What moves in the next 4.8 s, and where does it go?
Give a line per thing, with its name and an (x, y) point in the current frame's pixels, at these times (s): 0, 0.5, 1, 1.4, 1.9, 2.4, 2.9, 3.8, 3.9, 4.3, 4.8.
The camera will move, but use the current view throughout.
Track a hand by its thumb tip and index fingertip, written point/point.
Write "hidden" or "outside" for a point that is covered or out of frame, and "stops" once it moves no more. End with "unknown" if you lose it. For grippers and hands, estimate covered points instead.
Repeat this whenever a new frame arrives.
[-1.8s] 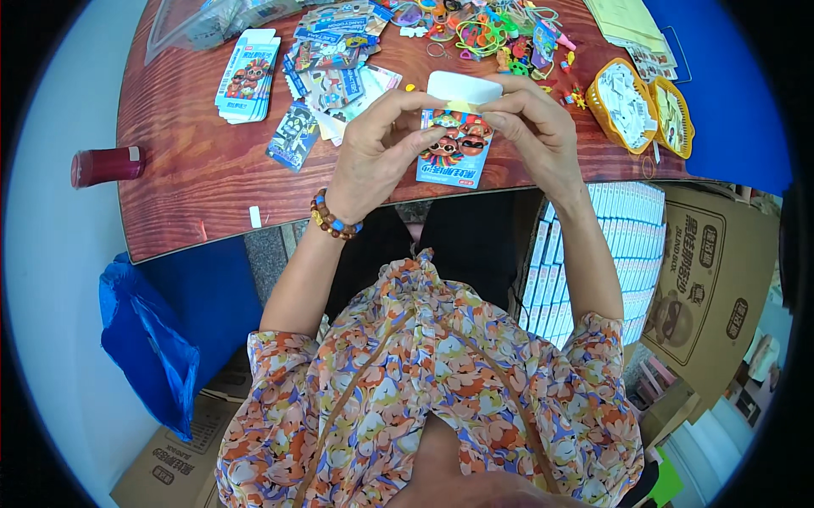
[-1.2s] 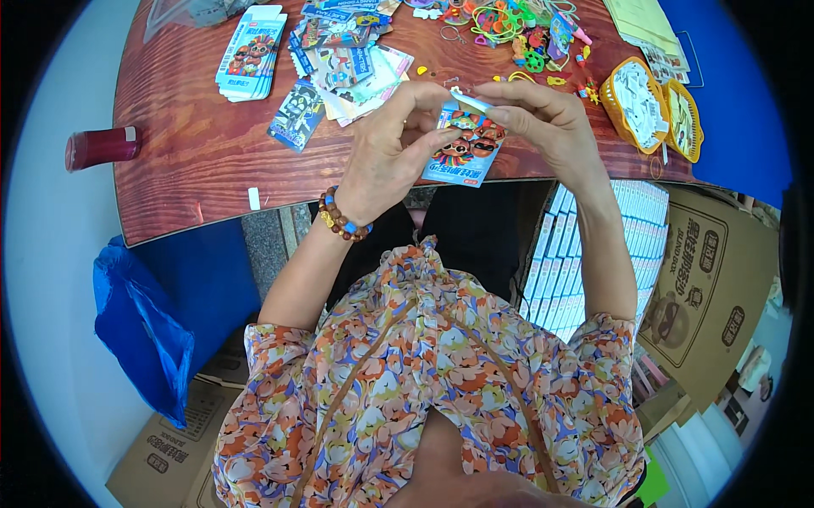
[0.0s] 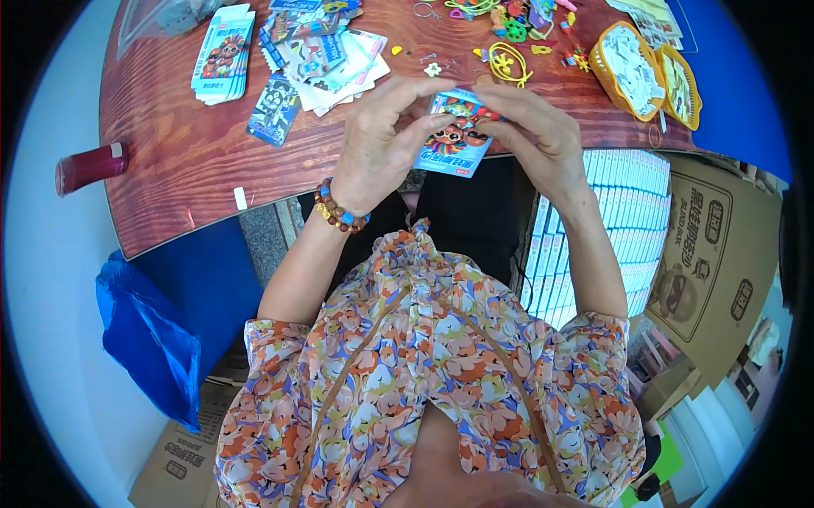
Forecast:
small blue cartoon box: (458, 133) (454, 157) (589, 359) (570, 339) hidden hidden hidden hidden hidden hidden hidden
small blue cartoon box: (223, 52) (223, 52) (223, 52) (223, 52) (223, 52) (215, 55) (236, 53) (349, 93) (352, 85) (374, 119) (392, 123)
left hand: (448, 122)/(451, 87) (436, 139)/(449, 108) (522, 195)/(547, 161) (477, 180)/(502, 146) (352, 111)/(360, 74) (254, 70)/(227, 53) (248, 74)/(184, 50) (363, 111)/(313, 66) (368, 110)/(318, 66) (364, 126)/(325, 70) (373, 132)/(354, 84)
right hand: (491, 125)/(480, 95) (475, 162)/(471, 146) (599, 346)/(598, 347) (570, 331)/(572, 327) (571, 328)/(571, 319) (622, 283)/(629, 268) (413, 134)/(382, 114) (382, 78)/(391, 44) (376, 90)/(378, 55) (389, 72)/(378, 65) (409, 18)/(392, 30)

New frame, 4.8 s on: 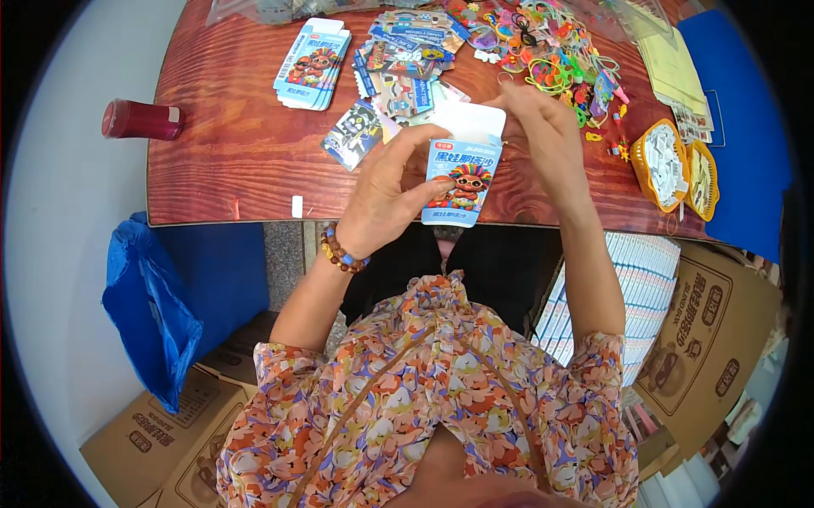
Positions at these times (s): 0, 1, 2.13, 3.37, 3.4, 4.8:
small blue cartoon box: (459, 177) (457, 187) (472, 203) (339, 144) (337, 142) (460, 128)
blue cartoon card packet: (406, 95) (406, 95) (406, 95) (407, 82) (409, 77) hidden
left hand: (447, 182)/(444, 136) (454, 192)/(440, 121) (468, 201)/(471, 152) (386, 170)/(321, 120) (386, 168)/(324, 118) (455, 164)/(436, 96)
right hand: (506, 92)/(485, 96) (487, 155)/(472, 135) (499, 183)/(489, 156) (413, 97)/(446, 93) (417, 96)/(447, 94) (522, 109)/(511, 101)

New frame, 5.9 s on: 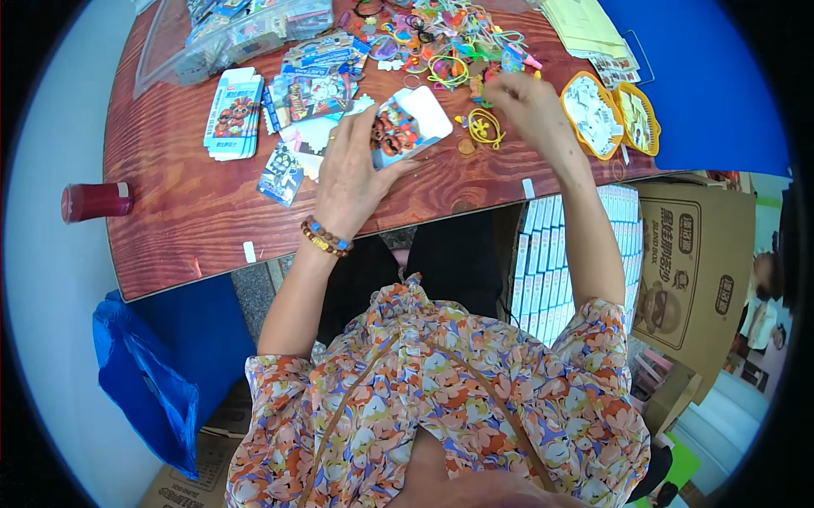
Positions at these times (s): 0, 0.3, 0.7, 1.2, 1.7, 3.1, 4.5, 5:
small blue cartoon box: (399, 131) (401, 132) (413, 136) (410, 135) (416, 134) (449, 153) (479, 136) (455, 141)
yellow cord necklace with pendant: (483, 126) (481, 127) (482, 119) (443, 120) hidden hidden hidden hidden
left hand: (411, 167)/(377, 106) (408, 168)/(377, 108) (413, 171)/(391, 109) (416, 171)/(392, 110) (422, 170)/(396, 109) (453, 192)/(437, 124) (482, 171)/(464, 110) (464, 174)/(445, 115)
right hand: (487, 98)/(484, 93) (503, 123)/(505, 121) (500, 102)/(495, 101) (465, 101)/(459, 102) (450, 119)/(433, 105) (583, 110)/(587, 111) (615, 94)/(610, 84) (629, 129)/(637, 129)

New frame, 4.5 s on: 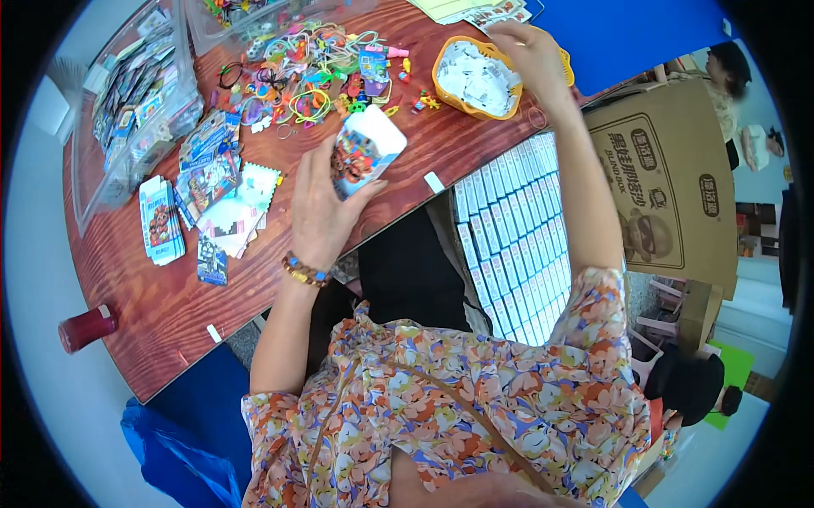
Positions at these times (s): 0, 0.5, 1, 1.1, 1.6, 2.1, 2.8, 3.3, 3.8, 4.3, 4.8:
small blue cartoon box: (360, 156) (339, 171) (342, 169) (347, 163) (324, 174) (321, 167) (319, 218) (328, 228) (334, 235) (335, 238) (346, 239)
small pale yellow slip: hidden (548, 66) (542, 43) (487, 48) hidden hidden hidden hidden hidden hidden hidden
left hand: (378, 186)/(334, 138) (362, 198)/(319, 152) (363, 198)/(316, 152) (363, 197)/(315, 153) (350, 200)/(294, 161) (340, 186)/(288, 157) (311, 221)/(298, 196) (322, 231)/(300, 203) (330, 231)/(293, 195) (336, 235)/(304, 198) (336, 233)/(322, 200)
right hand: (494, 43)/(489, 36) (540, 71)/(549, 67) (538, 39)/(537, 38) (492, 43)/(488, 42) (340, 133)/(331, 119) (345, 176)/(335, 150) (335, 194)/(319, 181) (333, 188)/(316, 183) (341, 200)/(325, 193) (348, 206)/(331, 197) (363, 217)/(341, 201)

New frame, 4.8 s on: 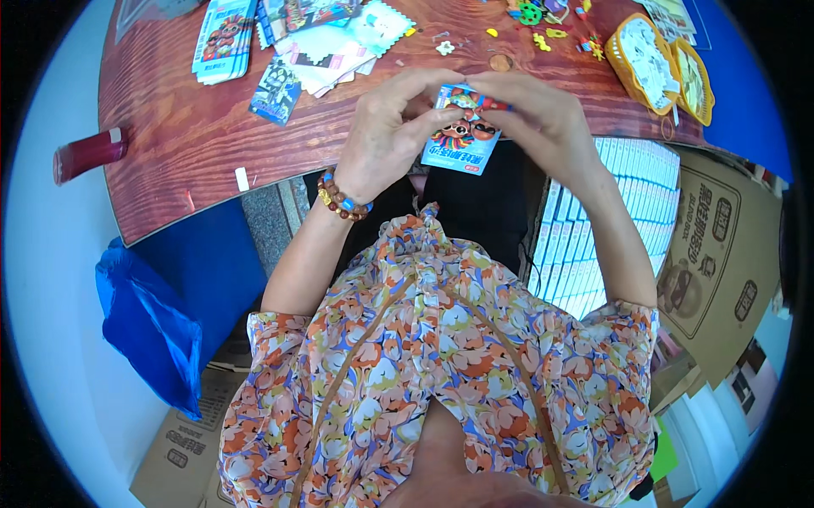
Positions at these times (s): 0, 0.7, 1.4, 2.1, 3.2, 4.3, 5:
small blue cartoon box: (463, 130) (536, 165) hidden hidden hidden hidden hidden
small blue cartoon box: (224, 37) (224, 37) (224, 37) (231, 32) (362, 60) (382, 108) (397, 121)
left hand: (455, 118)/(455, 76) (517, 152)/(533, 111) (444, 119)/(451, 76) (250, 44)/(201, 35) (394, 95)/(343, 52) (385, 111)/(367, 63) (400, 122)/(369, 69)
right hand: (494, 116)/(479, 87) (553, 188)/(555, 161) (520, 371)/(534, 358) (458, 124)/(425, 111) (398, 71)/(397, 38) (422, 52)/(407, 46) (432, 74)/(412, 61)

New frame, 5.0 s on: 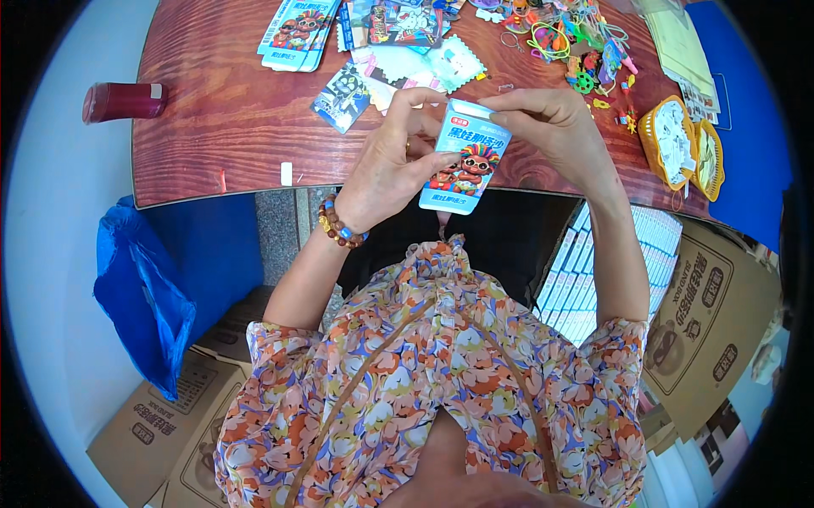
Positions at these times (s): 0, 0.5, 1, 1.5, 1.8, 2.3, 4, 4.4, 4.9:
small blue cartoon box: (464, 159) (466, 164) (475, 170) (478, 168) (477, 158) (508, 94) (445, 80) (449, 78) (448, 69)
pale green zigzag-edged cloth: (454, 62) (454, 62) (454, 62) (454, 62) (454, 62) (454, 62) (505, 46) (494, 66) hidden
left hand: (457, 157)/(440, 101) (461, 163)/(459, 102) (463, 169)/(467, 109) (467, 163)/(449, 90) (462, 155)/(462, 103) (454, 113)/(413, 42) (446, 123)/(416, 53) (444, 117)/(423, 39) (438, 119)/(407, 43)
right hand: (497, 120)/(480, 104) (498, 149)/(485, 120) (494, 143)/(475, 121) (485, 143)/(464, 112) (501, 135)/(490, 112) (518, 97)/(494, 80) (531, 62)/(537, 40) (527, 74)/(531, 65) (564, 47)/(569, 42)

